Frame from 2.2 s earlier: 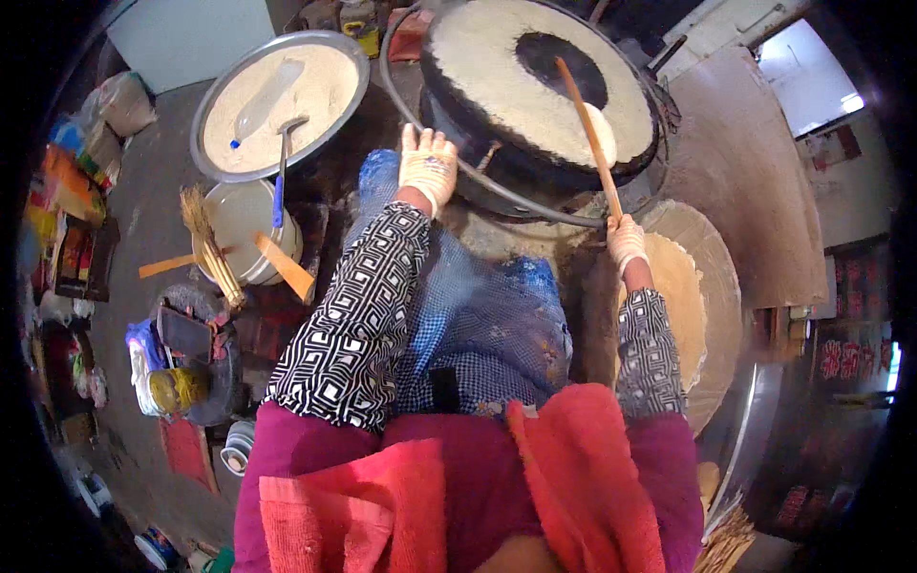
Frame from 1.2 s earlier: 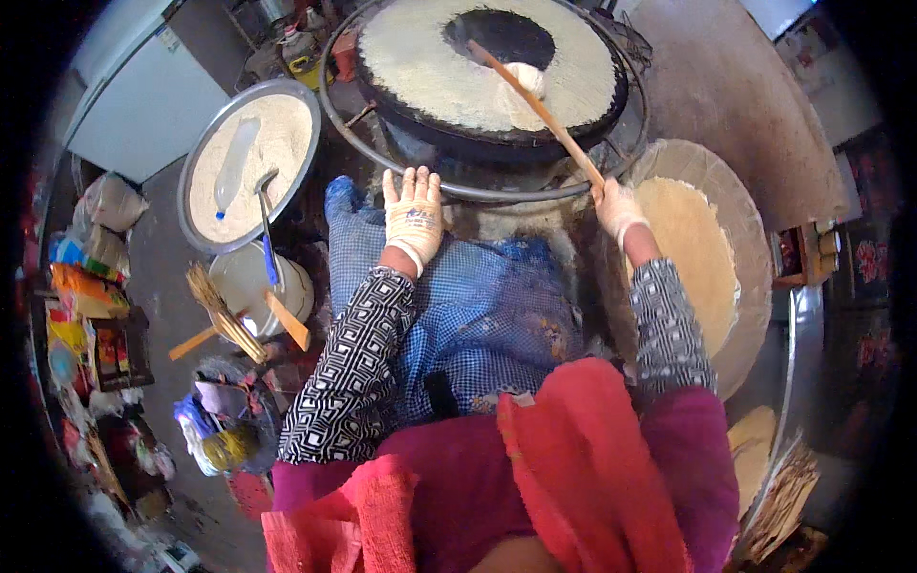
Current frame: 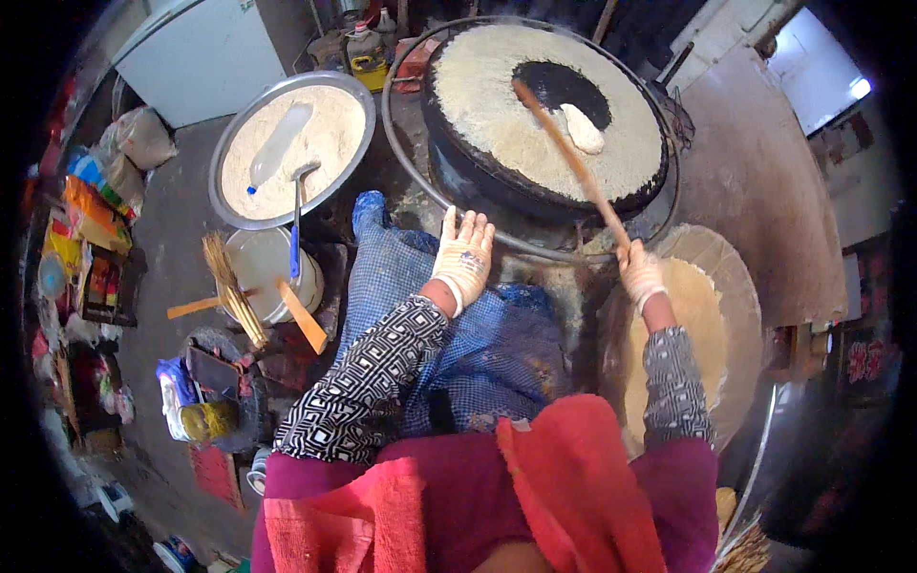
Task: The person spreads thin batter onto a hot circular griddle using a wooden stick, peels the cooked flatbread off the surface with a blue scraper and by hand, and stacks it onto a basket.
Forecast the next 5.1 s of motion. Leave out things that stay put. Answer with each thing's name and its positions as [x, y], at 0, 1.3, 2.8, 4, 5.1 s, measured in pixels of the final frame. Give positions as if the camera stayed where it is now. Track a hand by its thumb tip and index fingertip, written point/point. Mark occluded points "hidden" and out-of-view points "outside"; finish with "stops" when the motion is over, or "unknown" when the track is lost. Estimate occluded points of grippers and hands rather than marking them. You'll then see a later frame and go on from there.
long wooden spreading stick: [573, 160] [576, 164] [585, 158] [596, 168] [590, 163]
round rotating griddle with metal ring: [542, 122] [568, 123] [556, 118] [546, 121] [554, 119]
left hand: [485, 256]/[486, 224] [469, 257]/[468, 218] [421, 197]/[412, 164] [423, 199]/[416, 171] [405, 190]/[401, 159]

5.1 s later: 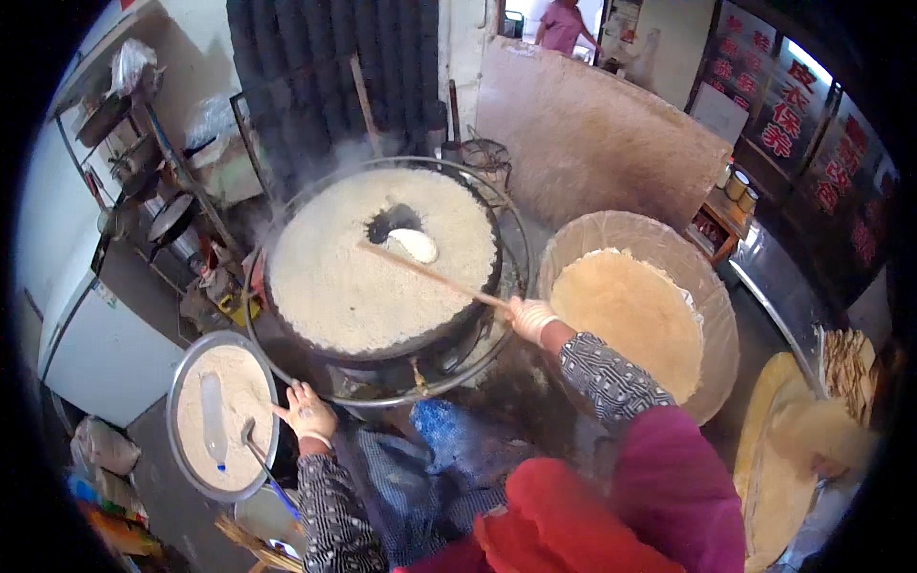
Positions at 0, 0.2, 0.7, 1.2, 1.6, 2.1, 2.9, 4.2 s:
long wooden spreading stick: [436, 275] [436, 271] [444, 256] [458, 269] [456, 267] [453, 266] [471, 278] [442, 314]
lump of white dough: [414, 245] [413, 246] [419, 240] [419, 246] [420, 250] [416, 246] [371, 248] [371, 248]
left hand: [325, 405]/[304, 383] [328, 398]/[312, 381] [399, 421]/[375, 399] [335, 407]/[315, 388] [433, 408]/[416, 389] [347, 414]/[344, 405] [281, 371]/[281, 375] [300, 497]/[274, 486]
right hand: [510, 309]/[519, 309] [509, 307]/[520, 308] [508, 299]/[519, 296] [519, 306]/[528, 309] [523, 309]/[532, 303] [525, 300]/[535, 296] [504, 372]/[503, 356] [454, 359]/[447, 346]

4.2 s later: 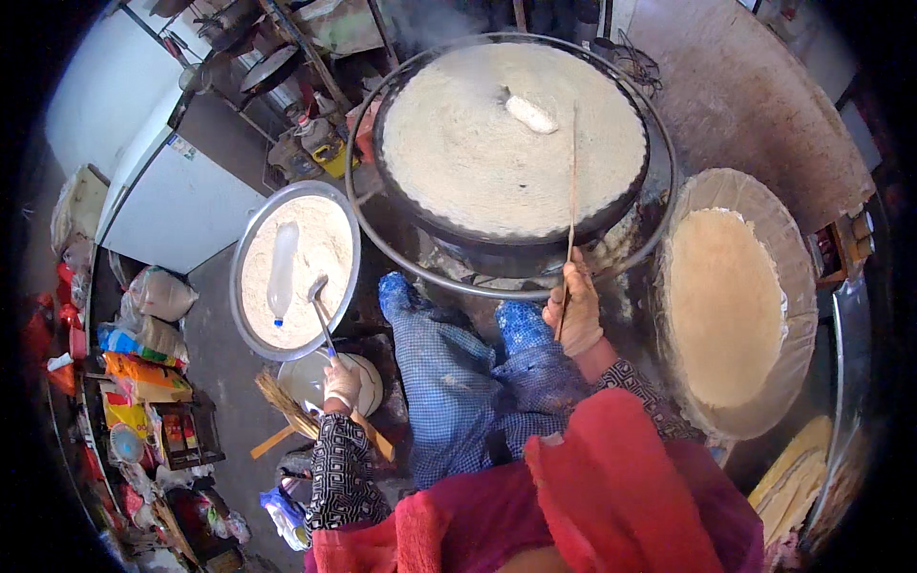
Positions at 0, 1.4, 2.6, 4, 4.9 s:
long wooden spreading stick: [573, 215] [568, 231] [499, 194] [488, 200] [526, 183]
metal ladle with blue handle: [325, 328] [462, 155] [332, 317] stops
left hand: [355, 367]/[330, 350] [469, 230]/[441, 205] [335, 347]/[339, 351] [468, 286]/[445, 268] [518, 297]/[505, 284]
right hand: [572, 268]/[567, 250] [573, 296]/[563, 276] [585, 251]/[578, 234] [549, 285]/[544, 267] [582, 251]/[573, 238]

